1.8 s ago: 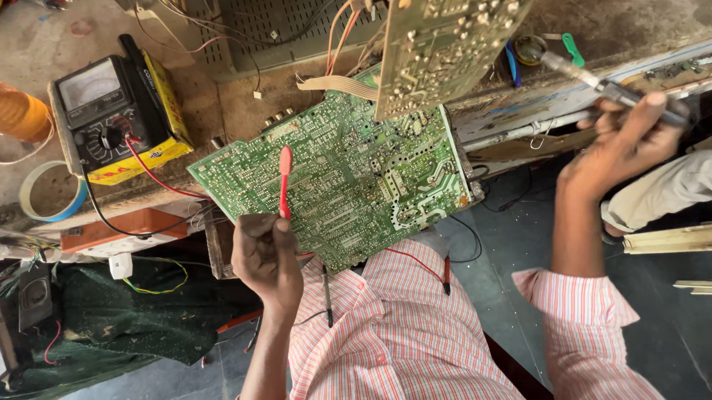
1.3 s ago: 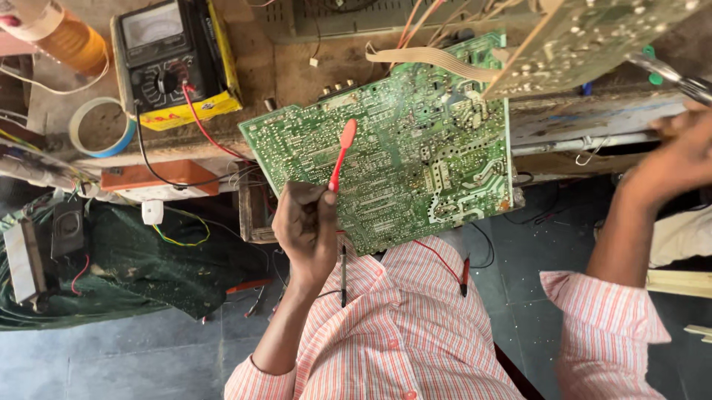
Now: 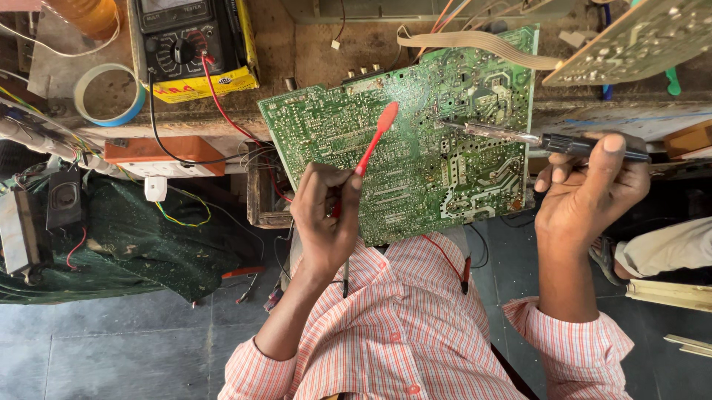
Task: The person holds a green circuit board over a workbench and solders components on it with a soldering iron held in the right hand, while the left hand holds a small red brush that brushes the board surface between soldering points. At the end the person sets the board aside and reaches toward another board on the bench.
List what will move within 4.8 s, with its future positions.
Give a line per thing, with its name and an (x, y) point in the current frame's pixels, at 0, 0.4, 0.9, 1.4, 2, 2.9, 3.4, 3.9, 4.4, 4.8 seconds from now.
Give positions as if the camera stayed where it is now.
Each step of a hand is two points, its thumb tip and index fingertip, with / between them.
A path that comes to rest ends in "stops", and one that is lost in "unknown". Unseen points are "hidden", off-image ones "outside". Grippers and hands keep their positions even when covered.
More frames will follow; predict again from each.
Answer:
red toothbrush: (368, 152) (393, 150) (430, 168) (292, 135) (246, 168) (249, 178) (251, 178) (258, 177) (276, 171) (278, 174)
soldering iron with black handle: (545, 140) (545, 144) (611, 136) (601, 151) (484, 167) (414, 161) (407, 164) (487, 181) (527, 175) (525, 184)
left hand: (359, 176)/(349, 180) (378, 171)/(370, 175) (399, 179)/(404, 180) (300, 172)/(296, 176) (247, 194)/(241, 197) (258, 196)/(246, 196) (259, 196)/(246, 195) (268, 197)/(256, 197) (288, 196)/(275, 198) (291, 197)/(277, 198)
right hand: (609, 148)/(583, 158) (609, 151)/(586, 153) (675, 158)/(643, 162) (688, 175)/(654, 173) (527, 187)/(550, 172) (416, 166)/(445, 153) (404, 172)/(438, 164) (552, 192)/(531, 208) (591, 191)/(569, 193) (580, 204)/(568, 197)

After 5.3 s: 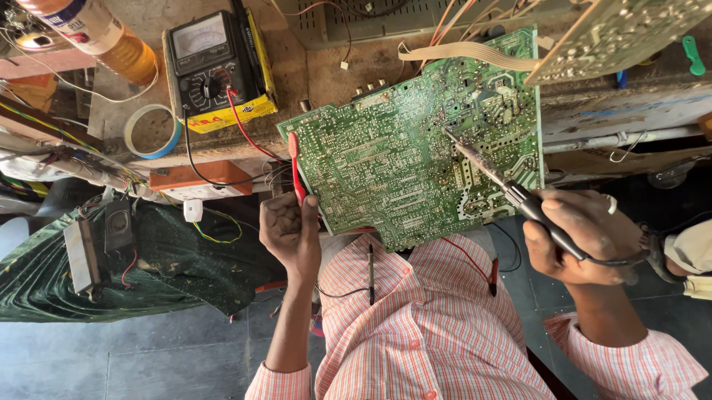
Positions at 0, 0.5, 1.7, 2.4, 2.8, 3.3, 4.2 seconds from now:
red toothbrush: (296, 176) (329, 169) (385, 140) (384, 138) (384, 137) (400, 130) (416, 111)
soldering iron with black handle: (514, 193) (514, 189) (528, 170) (521, 169) (509, 182) (504, 181) (504, 176)
left hand: (310, 197)/(297, 200) (334, 185)/(319, 180) (383, 159)/(371, 147) (378, 159)/(368, 146) (377, 157)/(367, 145) (387, 144)/(380, 138) (398, 126)/(390, 121)
right hand: (533, 221)/(557, 205) (526, 223)/(551, 205) (567, 202)/(576, 181) (553, 190)/(563, 181) (522, 209)/(556, 191) (515, 209)/(549, 194) (518, 206)/(553, 189)

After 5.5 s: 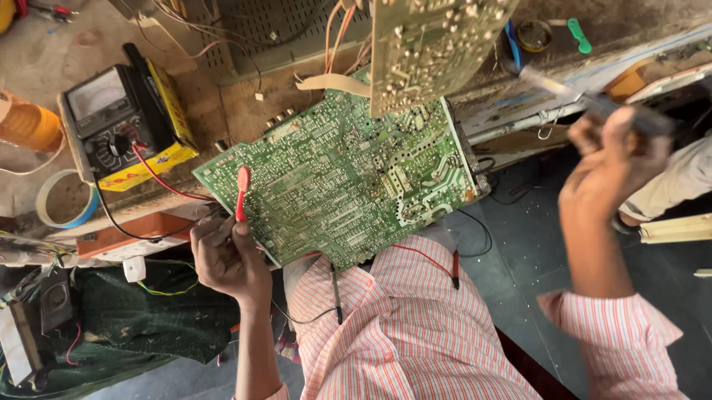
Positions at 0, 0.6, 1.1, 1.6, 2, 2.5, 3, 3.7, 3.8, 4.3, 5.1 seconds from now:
red toothbrush: (240, 207) (234, 208) (224, 217) (221, 218) (224, 215) (226, 215) (214, 218) (410, 198) (418, 195) (432, 201) (418, 206)
soldering iron with black handle: (587, 100) (604, 51) (417, 223) (406, 224) (403, 223) (408, 217) (454, 190) (478, 186) (492, 188) (513, 195) (478, 186)
left hand: (237, 221)/(236, 225) (230, 222)/(225, 224) (222, 228)/(215, 232) (219, 230)/(211, 234) (223, 228)/(217, 229) (223, 228)/(217, 230) (223, 239)/(222, 236) (457, 201)/(470, 205) (474, 192)/(487, 195) (505, 203)/(508, 204) (490, 197)/(479, 194)
right hand: (622, 114)/(629, 113) (616, 77)/(610, 74) (434, 250)/(429, 257) (422, 248)/(414, 255) (418, 248)/(409, 254) (420, 240)/(422, 246) (474, 203)/(465, 218) (495, 207)/(501, 208) (501, 206)/(515, 206) (522, 224)/(534, 220) (518, 207)/(508, 221)

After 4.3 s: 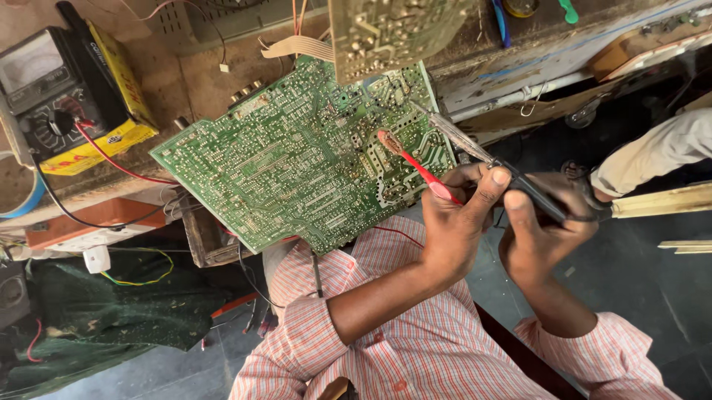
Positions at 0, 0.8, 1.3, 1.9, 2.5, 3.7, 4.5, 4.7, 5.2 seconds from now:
red toothbrush: (427, 177) (414, 182) (430, 199) (423, 220) (409, 211) (199, 218) (205, 215) (197, 214) (186, 223)
soldering iron with black handle: (503, 170) (470, 162) (470, 170) (466, 206) (460, 207) (593, 41) outside (609, 3) (569, 84)
left hand: (495, 177)/(498, 178) (482, 171)/(471, 169) (487, 189)/(477, 173) (484, 224)/(464, 205) (484, 221)/(440, 187) (189, 264)/(195, 244) (197, 252)/(199, 232) (195, 252)/(197, 232) (180, 261)/(185, 244)
right hand: (511, 197)/(521, 193) (507, 181)/(497, 195) (504, 185)/(482, 181) (462, 227)/(470, 214) (459, 242)/(449, 223) (583, 81)/(603, 50) (598, 15)/outside (651, 19)/(624, 21) (624, 77)/(592, 88)

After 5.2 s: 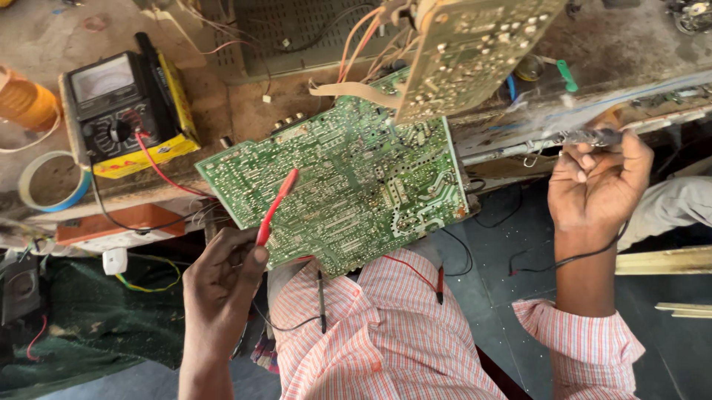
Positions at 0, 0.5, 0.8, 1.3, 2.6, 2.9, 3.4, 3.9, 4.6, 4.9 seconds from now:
red toothbrush: (269, 217) (267, 214) (265, 209) (265, 198) (318, 160) (326, 150) (272, 163) (263, 170) (323, 153) (270, 169)
soldering iron with black handle: (590, 137) (534, 154) (516, 158) (453, 187) (413, 196) (417, 192) (441, 192) (416, 192) (411, 196) (441, 200)
left hand: (262, 248)/(264, 235) (259, 250)/(259, 231) (258, 242)/(260, 226) (259, 225)/(256, 209) (306, 179)/(302, 163) (317, 162)/(315, 147) (251, 178)/(259, 169) (249, 179)/(242, 175) (307, 164)/(302, 158) (249, 182)/(258, 177)
right hand: (635, 135)/(609, 141) (560, 144)/(543, 164) (552, 149)/(538, 172) (499, 203)/(498, 185) (436, 223)/(452, 201) (440, 215)/(456, 197) (471, 220)/(491, 196) (443, 215)/(457, 194) (439, 222)/(456, 204) (470, 222)/(489, 200)

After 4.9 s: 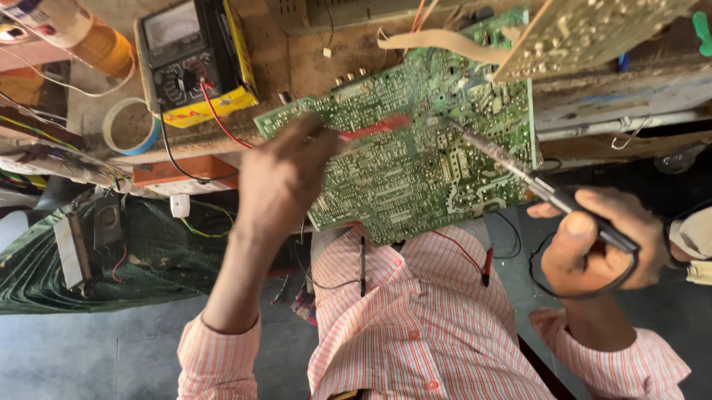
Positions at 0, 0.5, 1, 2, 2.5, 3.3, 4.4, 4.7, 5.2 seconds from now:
red toothbrush: (349, 134) (315, 147) (383, 137) (223, 183) (221, 184) (378, 134) (314, 182) (318, 183) (321, 186)
soldering iron with black handle: (538, 186) (506, 180) (497, 185) (492, 189) (490, 187) (498, 182) (525, 156) (523, 157) (520, 159)
left hand: (328, 147)/(337, 143) (303, 159)/(296, 152) (363, 151)/(357, 143) (222, 199)/(238, 191) (224, 202)/(243, 194) (360, 157)/(354, 147) (317, 196)/(308, 187) (317, 201)/(309, 194) (319, 203)/(312, 194)
right hand: (574, 216)/(601, 192) (540, 212)/(563, 186) (523, 220)/(546, 198) (524, 222)/(551, 201) (516, 223)/(543, 202) (531, 220)/(555, 196) (598, 161)/(568, 168) (590, 165)/(556, 177) (592, 173)/(560, 181)

